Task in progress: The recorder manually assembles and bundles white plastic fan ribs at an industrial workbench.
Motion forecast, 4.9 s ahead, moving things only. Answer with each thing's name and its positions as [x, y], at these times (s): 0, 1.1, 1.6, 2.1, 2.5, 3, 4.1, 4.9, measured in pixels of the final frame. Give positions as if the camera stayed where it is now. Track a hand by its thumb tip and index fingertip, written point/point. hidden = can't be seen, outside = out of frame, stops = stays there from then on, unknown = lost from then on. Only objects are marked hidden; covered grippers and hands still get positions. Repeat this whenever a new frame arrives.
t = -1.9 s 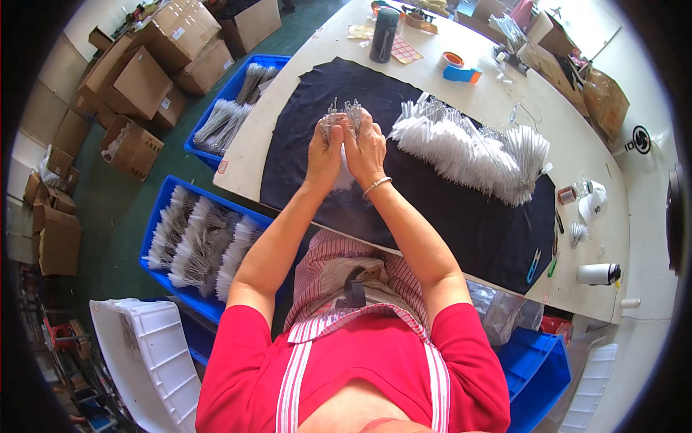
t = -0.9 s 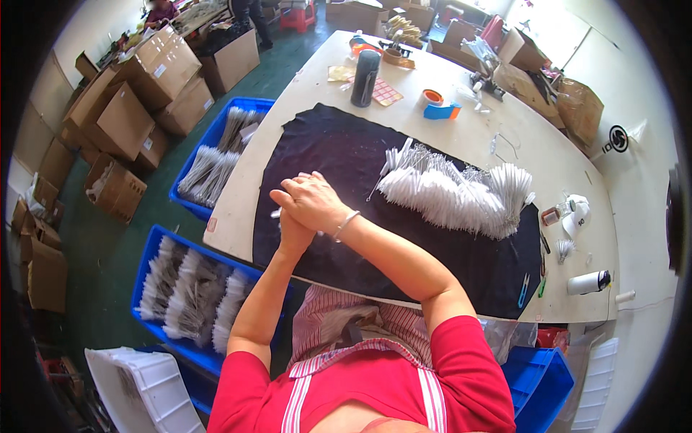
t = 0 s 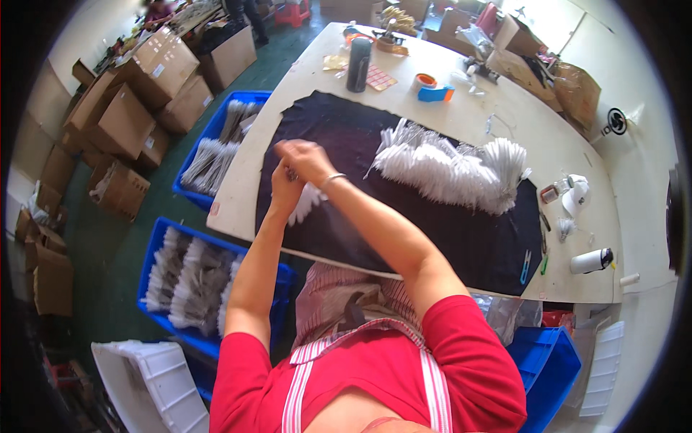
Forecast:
bundle of white wire brushes: [303, 197] [331, 210] [333, 214] [326, 216] [337, 208] [346, 235] [318, 214] [285, 131]
left hand: [304, 165]/[300, 167] [334, 238]/[318, 198] [344, 247]/[341, 222] [346, 246]/[348, 232] [331, 237]/[325, 223] [318, 239]/[321, 221] [342, 246]/[342, 232] [282, 151]/[258, 138]
right hand: [283, 141]/[284, 151] [326, 222]/[322, 205] [337, 230]/[338, 205] [375, 192]/[372, 188] [378, 183]/[383, 172] [322, 205]/[328, 193] [334, 182]/[343, 182] [377, 236]/[383, 226]

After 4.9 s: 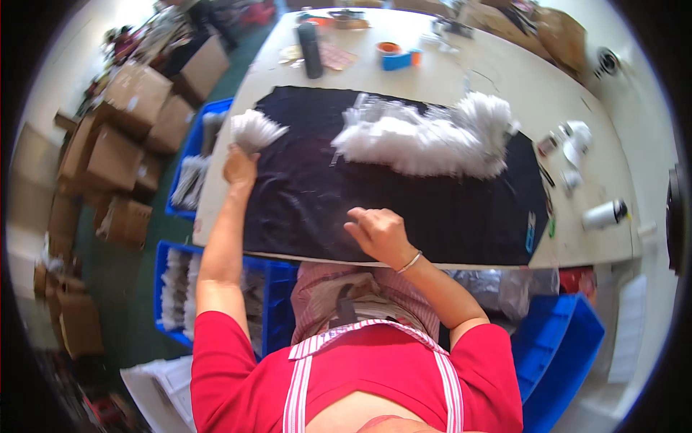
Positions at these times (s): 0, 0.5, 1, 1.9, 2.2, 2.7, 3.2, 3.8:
bundle of white wire brushes: [254, 134] [269, 143] stops
bundle of white wire brushes: hidden hidden hidden hidden hidden [463, 100] [429, 70] [378, 86]
left hand: [257, 154]/[231, 146] [279, 165]/[245, 150] [448, 102]/[481, 86] [476, 137]/[492, 134] [483, 137]/[501, 119] [471, 99]/[477, 87] [435, 51]/[435, 51] [361, 53]/[366, 54]
right hand: [349, 226]/[354, 216] [519, 166]/[514, 168] [503, 136]/[496, 141] [501, 123]/[486, 133] [504, 126]/[485, 133] [491, 134]/[499, 141] [505, 128]/[502, 137] [482, 109]/[489, 98]

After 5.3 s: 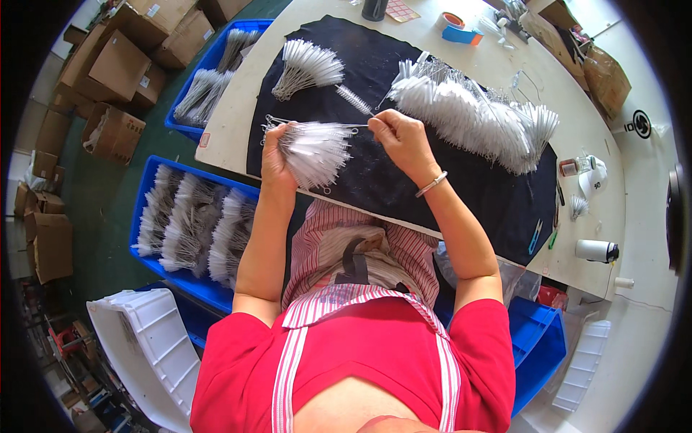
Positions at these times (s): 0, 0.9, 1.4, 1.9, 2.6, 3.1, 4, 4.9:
bundle of white wire brushes: [310, 149] [275, 138] [324, 123] [330, 138] [307, 118] [347, 147] [322, 144] [323, 156]
left hand: [283, 125]/[288, 123] [234, 115]/[248, 112] [344, 125]/[341, 111] [343, 113]/[341, 109] [258, 100]/[273, 105] [358, 154]/[356, 128] [329, 120]/[324, 113] [344, 147]/[340, 127]
right hand: [371, 122]/[374, 122] [390, 129]/[393, 148] [350, 114]/[357, 135] [342, 100]/[344, 92] [338, 148]/[334, 161] [358, 131]/[370, 141] [281, 100]/[289, 105] [310, 144]/[323, 125]

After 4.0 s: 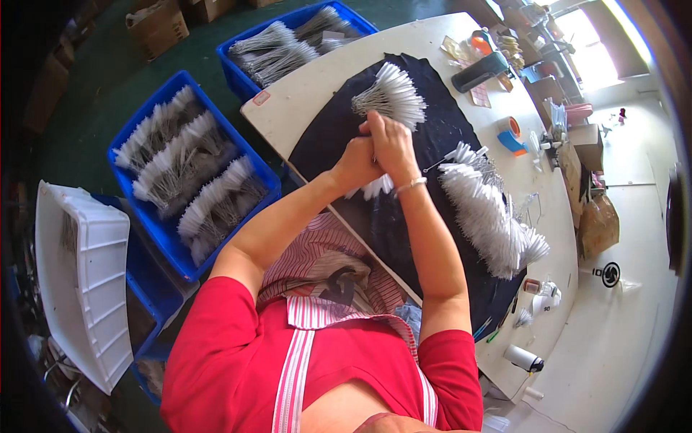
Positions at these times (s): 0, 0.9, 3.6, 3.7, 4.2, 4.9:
bundle of white wire brushes: [373, 179] [370, 190] [397, 191] [395, 194] [382, 145] [386, 101]
left hand: [389, 160]/[388, 152] [388, 192]/[395, 173] [396, 208]/[401, 206] [396, 229]/[402, 221] [386, 181]/[372, 176] [375, 115]/[358, 77]
right hand: [369, 120]/[367, 127] [369, 176]/[390, 167] [426, 200]/[429, 185] [420, 206]/[421, 182] [414, 196]/[400, 187] [396, 157]/[383, 152]

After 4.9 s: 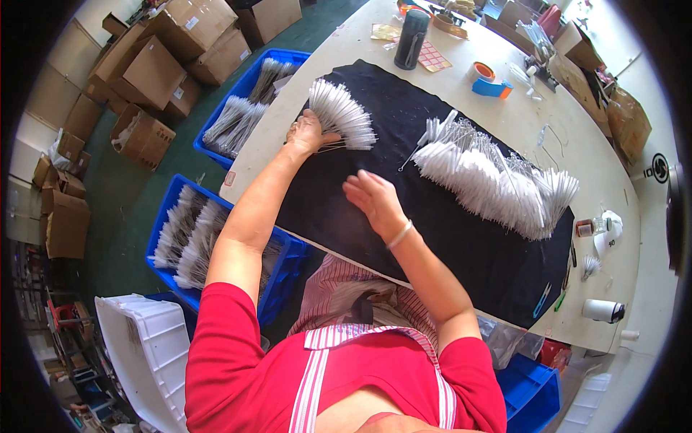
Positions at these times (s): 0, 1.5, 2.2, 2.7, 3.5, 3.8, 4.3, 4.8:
bundle of white wire brushes: [337, 117] [330, 126] [341, 174] [346, 179] [201, 283] [219, 314] [236, 301] [243, 305]
left hand: [337, 139]/[306, 114] [370, 111]/[375, 114] [330, 142]/[344, 127] [352, 150]/[374, 142] [229, 283]/[221, 277] [232, 312]/[223, 323] [249, 303]/[238, 306] [259, 304]/[259, 302]
right hand: [361, 172]/[354, 172] [333, 131]/[345, 111] [311, 154]/[339, 148] [324, 168]/[350, 163] [275, 284]/[260, 273] [296, 295]/[285, 286] [279, 311]/[272, 303] [276, 308]/[270, 299]

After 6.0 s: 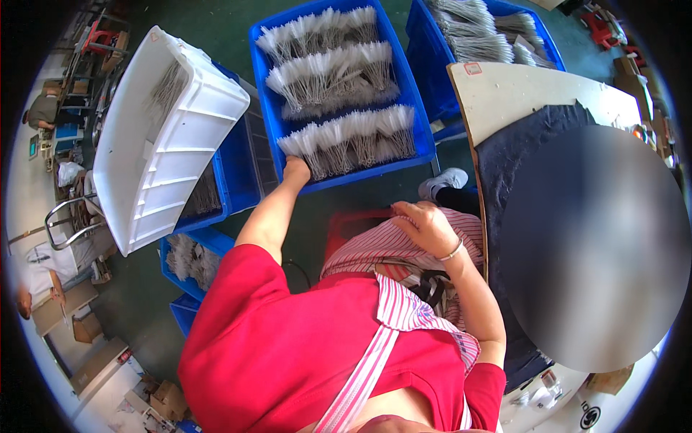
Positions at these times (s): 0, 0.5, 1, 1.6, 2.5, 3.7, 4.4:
bundle of white wire brushes: hidden hidden hidden [582, 371] [575, 357] [546, 380] [538, 381]
left hand: [299, 156]/[293, 161] [310, 124]/[269, 112] [383, 121]/[354, 82] [357, 81]/[314, 61] [564, 349]/[576, 347] [559, 336]/[560, 344] [553, 338]/[552, 347]
right hand: [397, 222]/[399, 206] [387, 223]/[391, 213] [413, 186]/[423, 183] [537, 354]/[535, 354] [568, 346]/[568, 340] [550, 360]/[549, 364] [543, 364]/[543, 362]

